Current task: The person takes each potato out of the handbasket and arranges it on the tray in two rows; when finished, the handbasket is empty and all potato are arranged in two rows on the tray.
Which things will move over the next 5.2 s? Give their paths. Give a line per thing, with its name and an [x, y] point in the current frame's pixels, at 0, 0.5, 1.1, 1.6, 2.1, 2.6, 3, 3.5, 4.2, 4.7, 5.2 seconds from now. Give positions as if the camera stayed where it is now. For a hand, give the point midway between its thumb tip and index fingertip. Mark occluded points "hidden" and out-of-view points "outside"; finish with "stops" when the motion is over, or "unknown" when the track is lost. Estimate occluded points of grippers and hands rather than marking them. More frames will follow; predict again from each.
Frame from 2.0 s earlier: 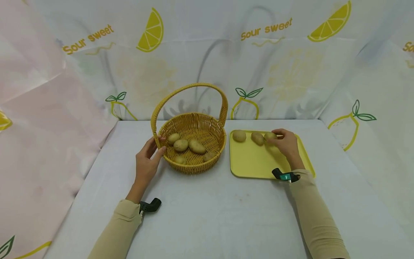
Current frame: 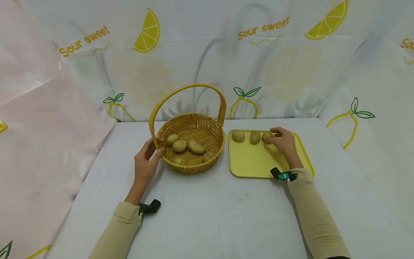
right hand: [265, 134] [253, 124] [221, 123] [201, 124] [189, 129] [182, 134] [177, 141] [175, 146] [175, 148] [176, 146] [176, 143]

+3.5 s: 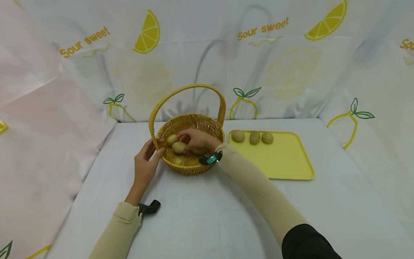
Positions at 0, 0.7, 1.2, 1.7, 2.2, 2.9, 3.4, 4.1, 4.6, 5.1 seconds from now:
large round potato: [179, 147] [180, 148] [181, 147] [180, 143] [183, 139] [194, 136] [203, 135] [226, 135] [238, 135] [252, 134]
right hand: [175, 147] [175, 148] [176, 147] [176, 144] [179, 140] [189, 136] [199, 134] [222, 135] [234, 134] [248, 134]

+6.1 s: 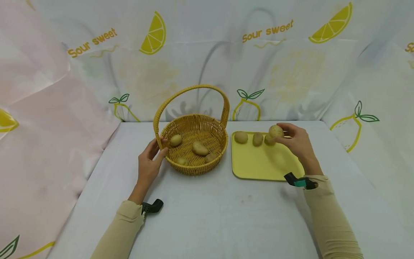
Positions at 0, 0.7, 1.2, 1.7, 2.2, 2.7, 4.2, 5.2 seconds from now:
large round potato: [276, 132] [285, 134] [287, 135] [286, 138] stops
right hand: [273, 131] [282, 132] [284, 133] [283, 136] [283, 137] [283, 139] [246, 127] [211, 134]

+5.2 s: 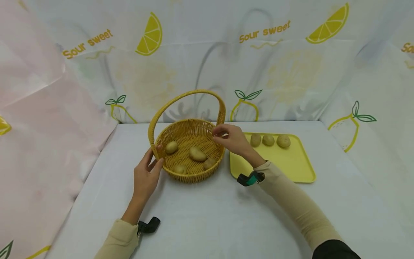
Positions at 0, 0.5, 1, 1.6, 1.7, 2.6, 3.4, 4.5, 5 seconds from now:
long potato: [197, 154] [197, 154] [197, 155] [196, 150] [196, 149] [197, 140] [204, 139] [220, 141] [227, 143]
right hand: [209, 136] [193, 141] [191, 149] [191, 149] [190, 148] [191, 140] [199, 139] [214, 140] [222, 143]

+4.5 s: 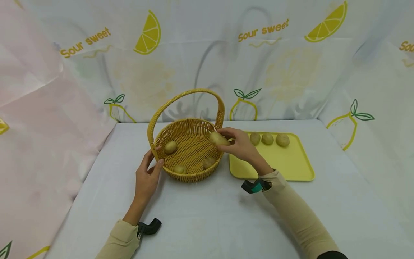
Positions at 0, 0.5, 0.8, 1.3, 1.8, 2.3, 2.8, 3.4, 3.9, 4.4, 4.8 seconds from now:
long potato: [219, 140] [227, 142] [231, 144] [237, 146] [240, 147] stops
right hand: [214, 139] [222, 142] [226, 143] [231, 145] [236, 147] [236, 148] [236, 150] [236, 152] [235, 149] [228, 144] [213, 149]

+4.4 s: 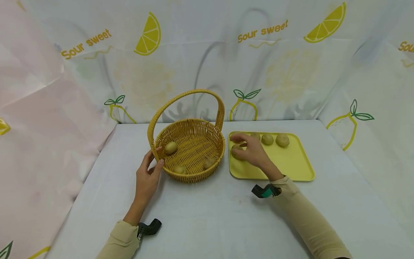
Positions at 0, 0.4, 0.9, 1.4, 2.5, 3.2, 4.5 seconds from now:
brownish oval potato: [209, 163] [209, 163] [209, 163] [209, 163] [198, 163] [195, 156] [197, 149]
right hand: [228, 144] [213, 149] [204, 152] [196, 160] [193, 161] [190, 157] [193, 149]

